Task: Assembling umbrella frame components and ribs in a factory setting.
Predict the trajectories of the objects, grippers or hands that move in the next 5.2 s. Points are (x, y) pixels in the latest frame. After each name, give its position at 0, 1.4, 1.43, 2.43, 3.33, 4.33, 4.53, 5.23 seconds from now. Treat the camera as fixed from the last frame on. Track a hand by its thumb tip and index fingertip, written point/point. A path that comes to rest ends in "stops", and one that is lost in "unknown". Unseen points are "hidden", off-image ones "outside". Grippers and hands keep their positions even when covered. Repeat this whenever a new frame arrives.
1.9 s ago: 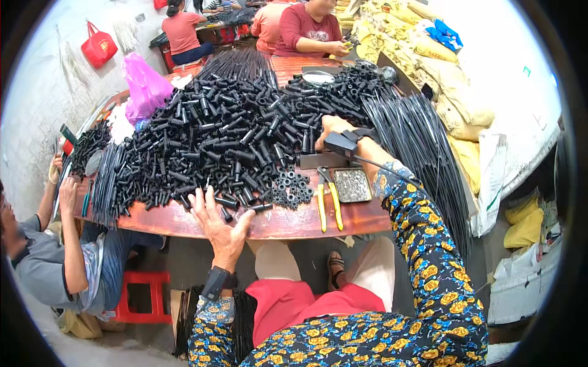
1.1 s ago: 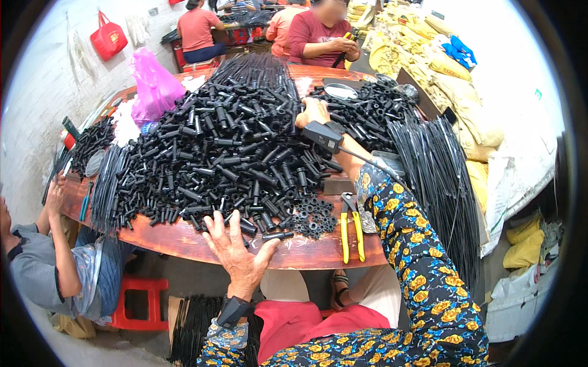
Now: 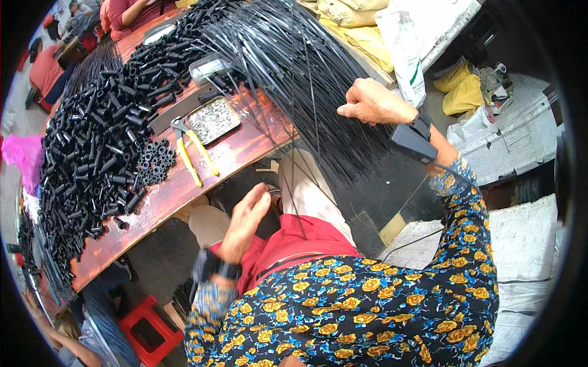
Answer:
bundle of black umbrella ribs: (301, 128) (284, 137) (284, 136) (282, 127) (274, 120) (225, 79) (221, 79) outside
left hand: (263, 194)/(265, 187) (296, 130)/(295, 134) (294, 129)/(294, 134) (286, 111)/(294, 117) (266, 97)/(281, 109) (226, 42)/(244, 42) (222, 39)/(238, 39) unknown
right hand: (344, 111)/(365, 117) (330, 90)/(335, 85) (330, 91)/(335, 87) (326, 85)/(324, 80) (288, 101)/(280, 66) (257, 70)/(244, 60) (252, 90)/(238, 84) (254, 92)/(245, 87)

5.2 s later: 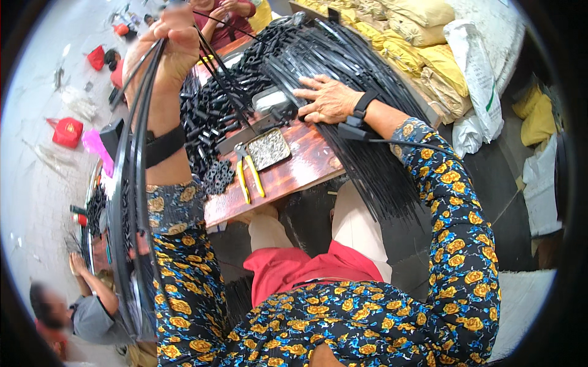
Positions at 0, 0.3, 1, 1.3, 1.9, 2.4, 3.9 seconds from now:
bundle of black umbrella ribs: (165, 39) (156, 94) (110, 149) (119, 141) (147, 119) (208, 106) (239, 88)
yellow-handled pliers: (247, 171) (247, 171) (247, 171) (247, 171) (247, 171) hidden (204, 192)
shallow tin of small metal parts: (267, 150) (267, 150) (277, 143) (300, 133) (301, 126) stops
left hand: (169, 11)/(170, 7) (144, 67)/(167, 50) (100, 157)/(119, 135) (107, 143)/(129, 121) (137, 110)/(160, 97) (208, 82)/(225, 74) (215, 215)/(200, 191)
right hand: (309, 120)/(303, 114) (312, 119)/(306, 111) (301, 154)/(303, 146) (319, 145)/(320, 142) (301, 127)/(310, 127) (205, 145)/(215, 164) (252, 111)/(249, 136)

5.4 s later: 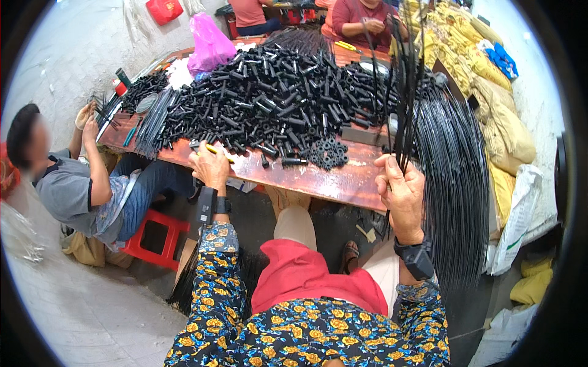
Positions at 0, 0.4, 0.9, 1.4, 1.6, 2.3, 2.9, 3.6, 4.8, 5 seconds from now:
bundle of black umbrella ribs: (404, 115) (386, 150) (359, 126) (379, 140) (390, 141) (394, 144) (391, 163) (385, 160) (391, 156) (407, 157)
single black umbrella rib: hidden hidden hidden hidden hidden hidden hidden (424, 207) (450, 164) (461, 153)
left hand: (219, 148)/(204, 143) (326, 173)/(334, 193) (364, 122)/(379, 106) (392, 148)/(402, 133) (404, 156)/(412, 139) (410, 161)/(418, 146) (405, 164)/(417, 161) (393, 156)/(411, 148) (401, 151)/(417, 148) (418, 156)/(428, 158)
right hand: (390, 157)/(377, 166) (392, 194)/(377, 193) (352, 230)/(348, 216) (382, 218)/(376, 216) (389, 213)/(382, 214) (399, 209)/(401, 207) (397, 214)/(395, 221) (423, 208)/(427, 208) (468, 168)/(469, 170) (478, 138)/(473, 139)

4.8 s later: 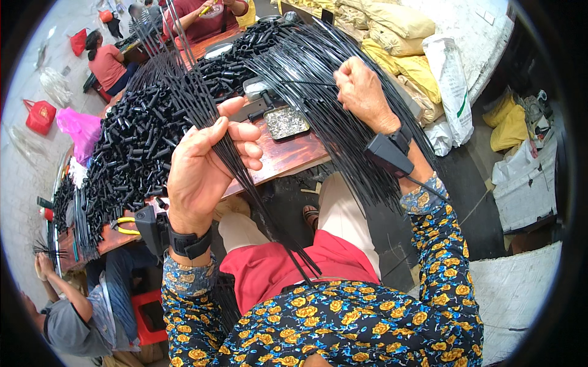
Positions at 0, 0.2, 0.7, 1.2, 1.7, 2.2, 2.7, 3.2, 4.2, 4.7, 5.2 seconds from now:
bundle of black umbrella ribs: (213, 130) (231, 118) (248, 121) (235, 126) (193, 127) (200, 95) (224, 143) (225, 162) (235, 148) (231, 147) (230, 136)
single black umbrella rib: (317, 83) (311, 66) (271, 125) hidden hidden hidden hidden hidden hidden hidden hidden
left hand: (216, 119)/(241, 101) (239, 108)/(260, 100) (234, 94)/(256, 83) (227, 98)/(251, 84) (180, 98)/(218, 85) (206, 73)/(223, 64) (250, 167)/(257, 157) (214, 166)/(207, 145) (220, 104)/(232, 100) (216, 110)/(227, 104) (214, 111)/(225, 105)
right hand: (338, 74)/(343, 75) (317, 39)/(316, 43) (257, 115)/(251, 95) (262, 188)/(250, 186) (240, 203)/(224, 199) (230, 158)/(235, 155) (255, 217)/(253, 216) (267, 216)/(264, 213) (285, 215)/(289, 210) (283, 105)/(282, 105) (293, 91)/(289, 92)

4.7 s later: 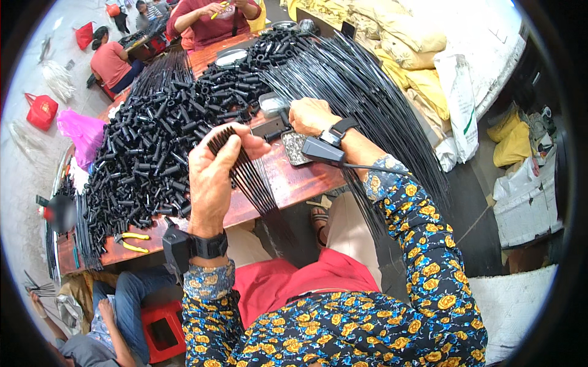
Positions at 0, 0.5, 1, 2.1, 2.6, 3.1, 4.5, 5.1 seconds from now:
bundle of black umbrella ribs: (250, 179) (251, 169) (249, 169) (241, 158) (224, 158) (223, 161) (236, 168) (232, 180)
left hand: (234, 137)/(246, 131) (232, 139)/(245, 133) (236, 140)/(248, 134) (240, 155)/(251, 150) (220, 157)/(233, 150) (218, 149)/(227, 145) (222, 137)/(232, 129) (219, 142)/(230, 133)
right hand: (298, 123)/(296, 122) (308, 107)/(304, 107) (285, 97)/(282, 96) (258, 126)/(259, 123) (243, 136)/(243, 134) (271, 102)/(272, 102) (269, 102)/(267, 101) (239, 103)/(236, 104)

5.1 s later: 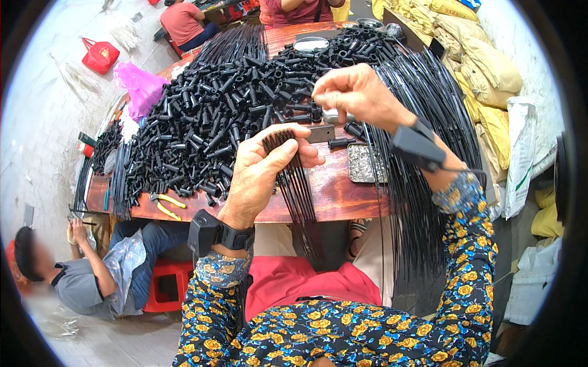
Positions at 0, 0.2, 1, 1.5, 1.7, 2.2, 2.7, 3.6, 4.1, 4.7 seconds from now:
bundle of black umbrella ribs: (294, 183) (298, 187) (295, 193) (299, 199) (297, 199) (299, 199) (300, 197) (303, 196) (304, 191) (300, 205)
thin metal wire: (313, 99) (313, 129) (302, 138) (307, 147) (305, 148) (305, 150) (302, 150) hidden hidden hidden
left hand: (292, 140)/(305, 133) (296, 141)/(309, 132) (297, 150)/(311, 141) (308, 158)/(322, 149) (308, 158)/(322, 151) (309, 158)/(320, 156) (307, 157)/(316, 156) (317, 151)/(324, 149) (299, 181)/(296, 157) (323, 190)/(328, 167)
right hand: (321, 102)/(318, 101) (337, 132)/(323, 127) (340, 143)/(319, 135) (341, 145)/(324, 147) (328, 149)/(315, 148) (330, 147)/(316, 145) (333, 149)/(312, 145) (332, 214)/(324, 184) (292, 211)/(296, 199) (302, 234)/(290, 226)

